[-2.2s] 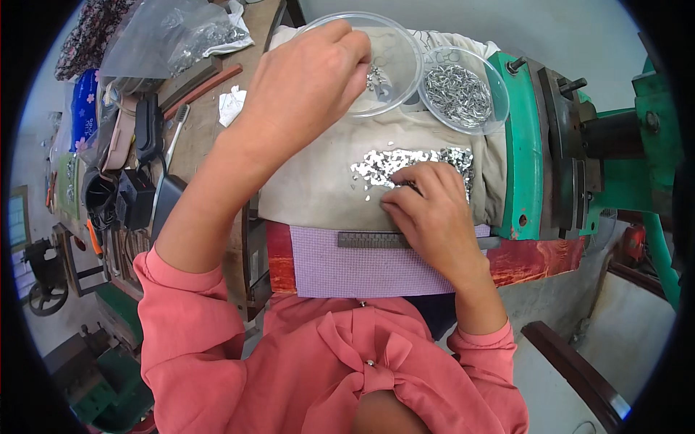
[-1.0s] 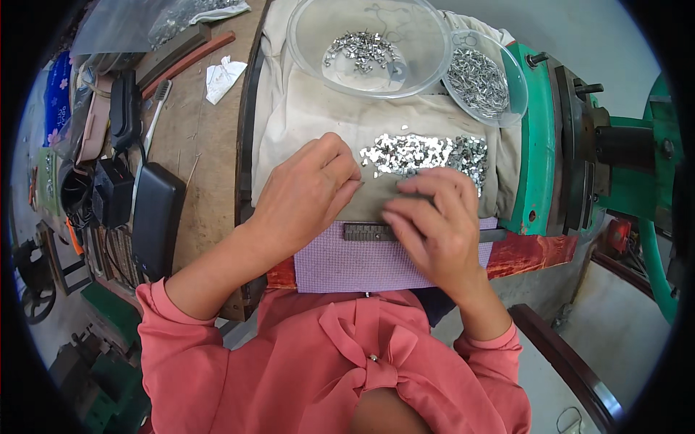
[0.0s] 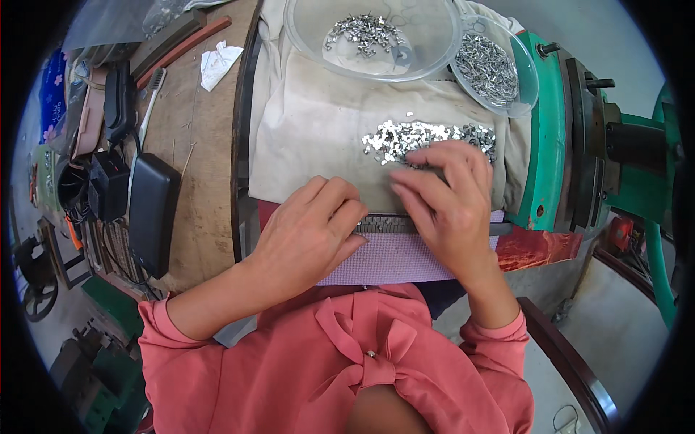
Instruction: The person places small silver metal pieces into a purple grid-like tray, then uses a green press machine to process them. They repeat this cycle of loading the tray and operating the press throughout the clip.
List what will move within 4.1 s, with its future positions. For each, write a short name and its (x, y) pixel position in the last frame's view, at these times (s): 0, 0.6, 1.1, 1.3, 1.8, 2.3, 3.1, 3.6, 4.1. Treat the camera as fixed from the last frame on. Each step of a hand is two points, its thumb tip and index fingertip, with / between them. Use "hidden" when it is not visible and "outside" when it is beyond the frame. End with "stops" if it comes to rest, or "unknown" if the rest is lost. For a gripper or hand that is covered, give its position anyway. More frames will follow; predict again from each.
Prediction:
left hand: (354, 240)/(362, 214) (367, 165)/(372, 150) (346, 186)/(344, 178) (338, 190)/(338, 180) (340, 232)/(342, 223) (342, 232)/(344, 221) (337, 221)/(342, 211) (318, 183)/(329, 170) (336, 195)/(339, 186)
right hand: (402, 190)/(404, 178) (415, 207)/(420, 201) (414, 188)/(419, 179) (411, 181)/(413, 170) (400, 190)/(400, 182) (380, 231)/(389, 223) (383, 237)/(387, 232) (394, 194)/(394, 185) (373, 161)/(377, 155)

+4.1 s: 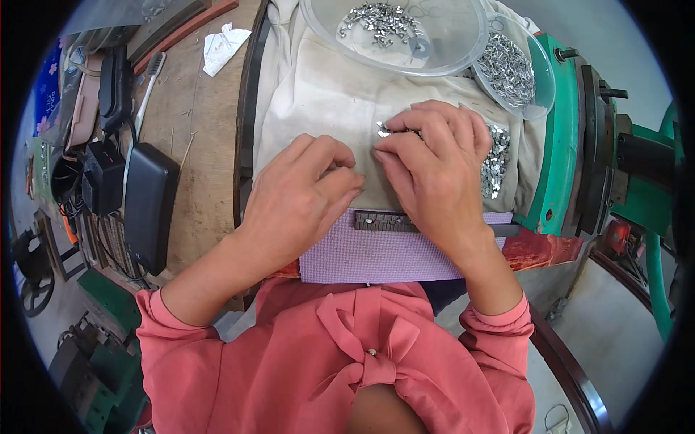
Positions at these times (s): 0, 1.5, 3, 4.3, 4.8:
left hand: (345, 191)/(349, 182) (382, 232)/(384, 223) (369, 233)/(374, 223) (353, 231)/(355, 219) (354, 231)/(359, 219)
right hand: (385, 157)/(390, 151) (431, 191)/(438, 183) (413, 233)/(415, 224) (421, 235)/(427, 229) (410, 232)/(413, 225)

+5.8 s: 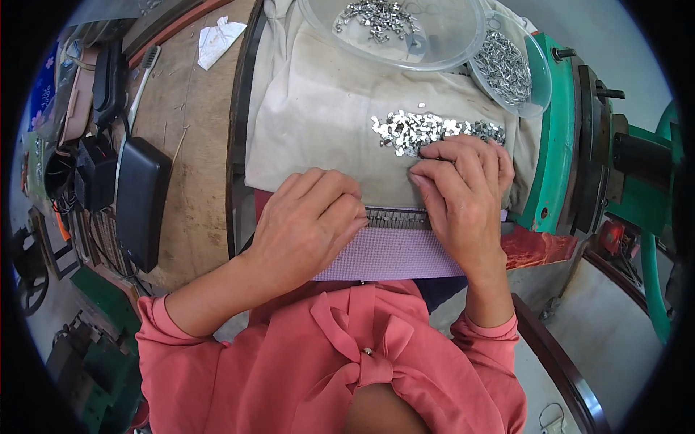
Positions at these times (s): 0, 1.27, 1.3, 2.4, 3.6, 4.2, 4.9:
left hand: (354, 223)/(352, 215) (369, 235)/(375, 218) (369, 235)/(375, 218) (400, 229)/(402, 219) (355, 182)/(359, 168) (348, 181)/(359, 170) (365, 182)/(366, 174)
right hand: (419, 181)/(422, 174) (403, 171)/(403, 163) (403, 174)/(404, 167) (436, 225)/(444, 219) (433, 179)/(435, 171) (421, 183)/(428, 180) (441, 227)/(447, 224)

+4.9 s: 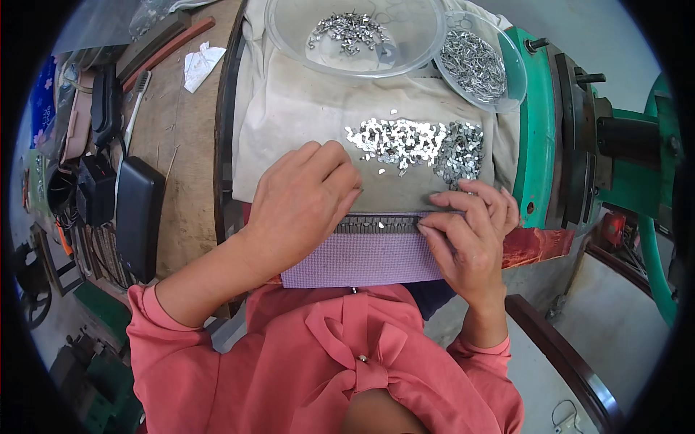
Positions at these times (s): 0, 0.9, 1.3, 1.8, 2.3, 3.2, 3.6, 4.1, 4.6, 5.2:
left hand: (346, 191)/(346, 183) (342, 194)/(344, 186) (344, 203)/(346, 191) (362, 234)/(367, 223) (367, 229)/(370, 222) (342, 246)/(343, 215) (347, 240)/(349, 222) (357, 233)/(357, 220) (352, 244)/(359, 213) (329, 240)/(331, 209)
right hand: (425, 230)/(430, 227) (388, 180)/(399, 173) (393, 174)/(399, 162) (428, 228)/(432, 223) (419, 232)/(422, 228) (409, 189)/(414, 176) (421, 175)/(427, 169) (495, 80)/(502, 73) (442, 226)/(447, 213) (422, 242)/(416, 230)

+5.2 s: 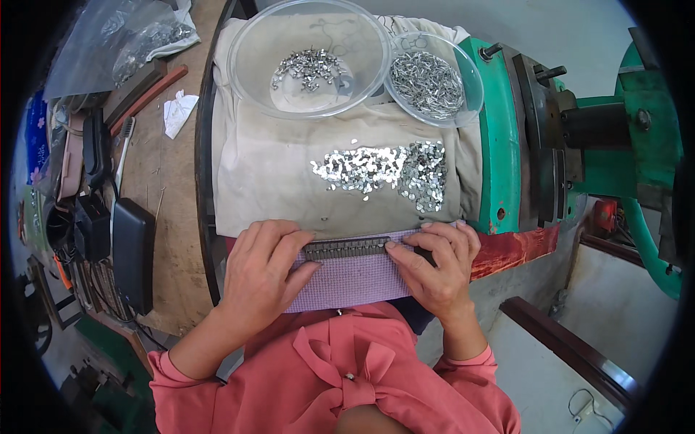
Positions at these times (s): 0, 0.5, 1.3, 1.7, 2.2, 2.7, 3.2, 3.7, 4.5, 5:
slotted dark metal jig bar: (345, 248) (342, 249) (353, 236) (353, 229) (351, 231) (354, 232) stops
left hand: (309, 266)/(307, 237) (303, 267)/(301, 242) (308, 251)/(308, 230) (310, 244)/(309, 220) (309, 244)/(310, 222) (309, 247)/(310, 223) (306, 247)/(308, 223) (304, 252)/(307, 230) (307, 253)/(309, 231) (302, 251)/(303, 229)
right hand: (399, 259)/(390, 249) (389, 253)/(386, 245) (394, 244)/(397, 226) (392, 243)/(400, 221) (397, 240)/(402, 226) (394, 242)/(402, 227) (391, 243)/(401, 228) (390, 251)/(400, 235) (398, 249)/(402, 242) (411, 213)/(412, 204)

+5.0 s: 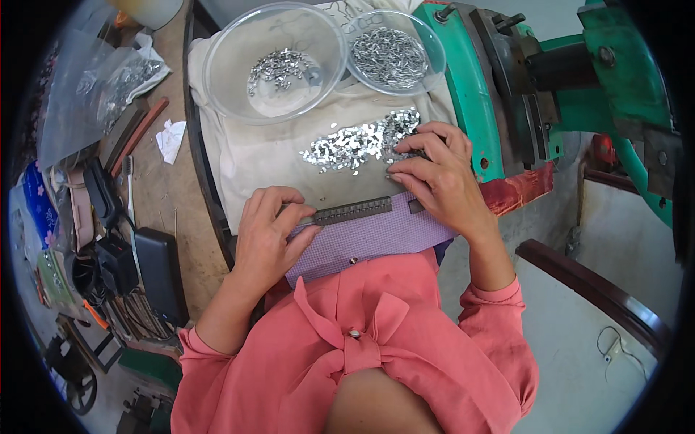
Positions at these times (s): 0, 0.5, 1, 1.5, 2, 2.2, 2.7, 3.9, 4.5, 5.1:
right hand: (401, 178)/(400, 170) (399, 219)/(397, 204) (399, 221)/(397, 208) (397, 218)/(396, 207) (396, 218)/(395, 211) (395, 217)/(395, 211) (395, 216)/(396, 208) (397, 214)/(395, 206) (379, 185)/(379, 176) (390, 183)/(391, 174)

